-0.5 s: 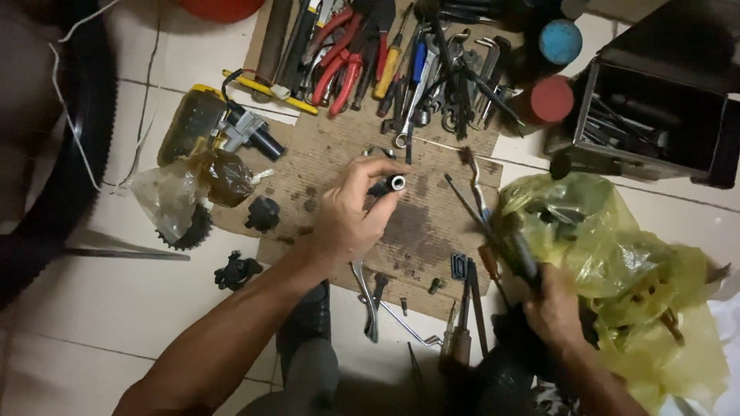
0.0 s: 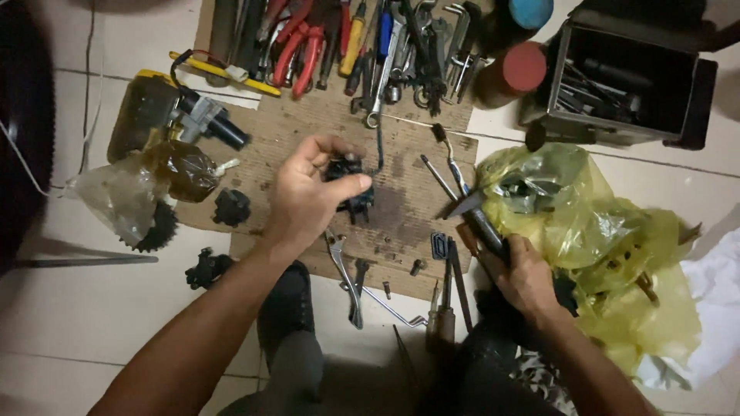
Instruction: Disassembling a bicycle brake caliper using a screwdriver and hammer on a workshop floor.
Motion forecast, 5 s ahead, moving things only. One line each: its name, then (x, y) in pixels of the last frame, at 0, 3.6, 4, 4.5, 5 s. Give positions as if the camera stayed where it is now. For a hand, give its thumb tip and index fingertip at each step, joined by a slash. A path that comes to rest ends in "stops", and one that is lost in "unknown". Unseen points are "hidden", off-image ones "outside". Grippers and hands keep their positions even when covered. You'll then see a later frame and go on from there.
black brake assembly with cable: (350, 185) hidden (443, 211) (449, 209) (460, 211)
right hand: (489, 265)/(505, 247) (481, 324)/(486, 297) (476, 267)/(468, 204) (473, 250)/(465, 217) (478, 250)/(478, 210)

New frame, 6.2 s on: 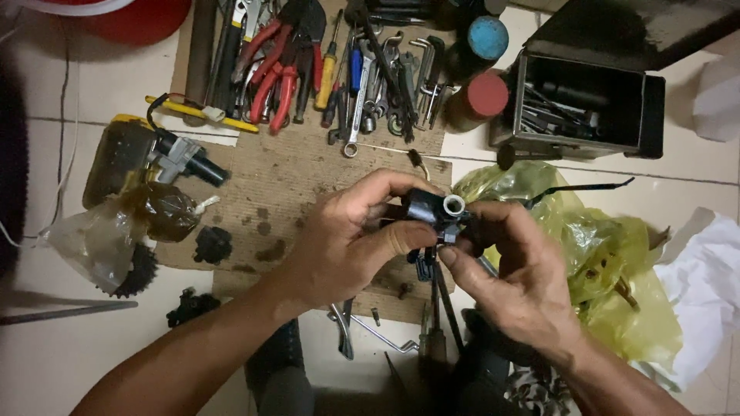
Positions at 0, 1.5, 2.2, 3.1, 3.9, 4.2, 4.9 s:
black brake assembly with cable: (437, 224) (429, 225) (431, 228) (428, 229) (419, 219) (421, 223) (418, 225)
left hand: (429, 234)/(436, 198) (422, 243)/(437, 204) (411, 254)/(428, 192) (410, 256)/(426, 199) (401, 192)/(418, 185) (408, 202)/(410, 181) (411, 194)/(414, 184)
right hand: (452, 255)/(462, 222) (449, 257)/(466, 216) (452, 254)/(472, 231) (450, 255)/(469, 237) (449, 246)/(460, 188) (446, 247)/(453, 197) (449, 247)/(450, 207)

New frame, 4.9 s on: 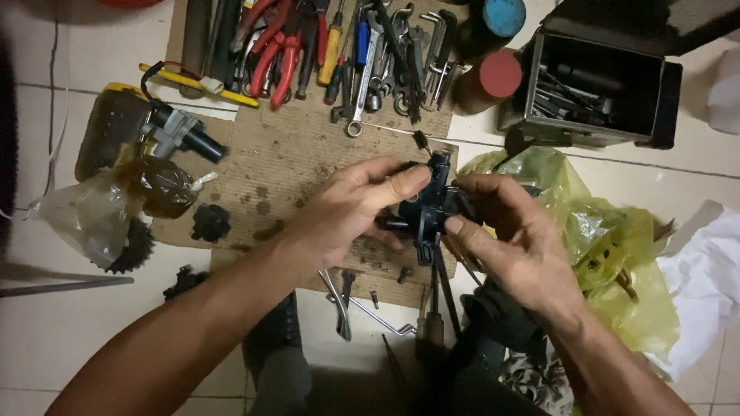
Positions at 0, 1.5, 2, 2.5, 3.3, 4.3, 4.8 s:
left hand: (422, 174)/(423, 165) (411, 177)/(425, 220) (413, 180)/(425, 224) (408, 182)/(426, 227) (412, 183)/(422, 213) (413, 191)/(421, 210) (412, 186)/(407, 195)
right hand: (458, 231)/(460, 190) (463, 210)/(445, 200) (463, 204)/(447, 202) (462, 201)/(449, 211) (453, 208)/(442, 199) (446, 235)/(445, 203) (449, 249)/(449, 198)

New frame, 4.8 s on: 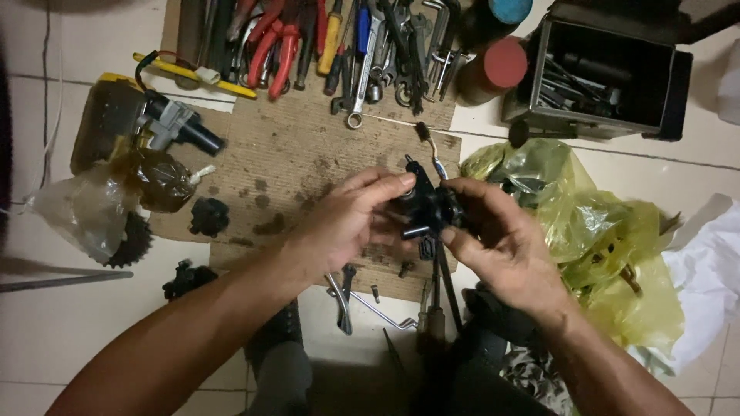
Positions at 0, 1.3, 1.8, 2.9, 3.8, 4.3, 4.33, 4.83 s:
black brake assembly with cable: (425, 208) (437, 223) (426, 233) (369, 215) (391, 236) (436, 249) (439, 248) (384, 264)
left hand: (413, 178)/(407, 186) (415, 198)/(422, 208) (436, 286)/(455, 183) (370, 198)/(384, 186) (402, 238)/(405, 222) (444, 245)/(445, 235) (447, 243)/(448, 233) (395, 266)/(398, 252)
right hand: (450, 242)/(451, 189) (431, 252)/(443, 196) (438, 260)/(447, 208) (412, 233)/(410, 212) (414, 251)/(408, 223) (474, 287)/(458, 225) (476, 284)/(460, 222) (547, 202)/(531, 189)

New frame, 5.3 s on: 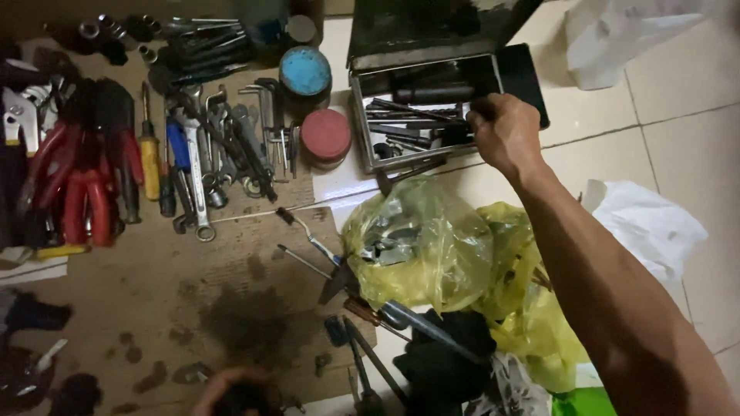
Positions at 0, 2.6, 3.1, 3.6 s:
black brake assembly with cable: (243, 399) (51, 400) (50, 397) (82, 396)
left hand: (257, 405)/(263, 376) (95, 400)/(65, 361) (97, 393)/(70, 352) (113, 407)/(107, 367)

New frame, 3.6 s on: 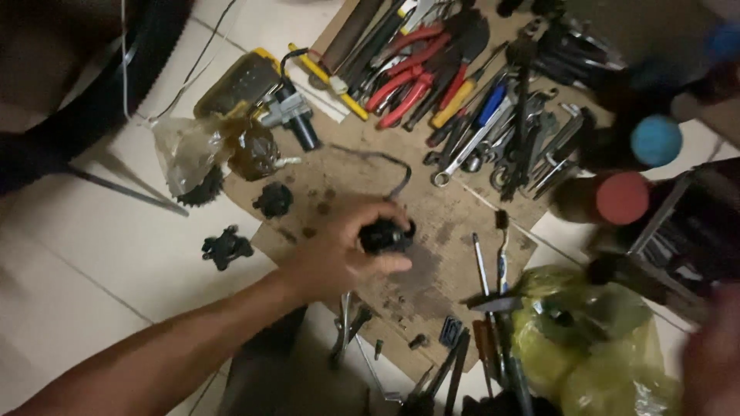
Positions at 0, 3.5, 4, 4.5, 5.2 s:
black brake assembly with cable: (385, 236) hidden hidden hidden (432, 312)
heavy square-headed hammer with brown handle: (350, 32) outside outside (435, 190) (355, 219)
left hand: (406, 265)/(404, 231) (367, 15)/outside (402, 14)/outside (369, 229)/(364, 208) (321, 279)/(308, 259)

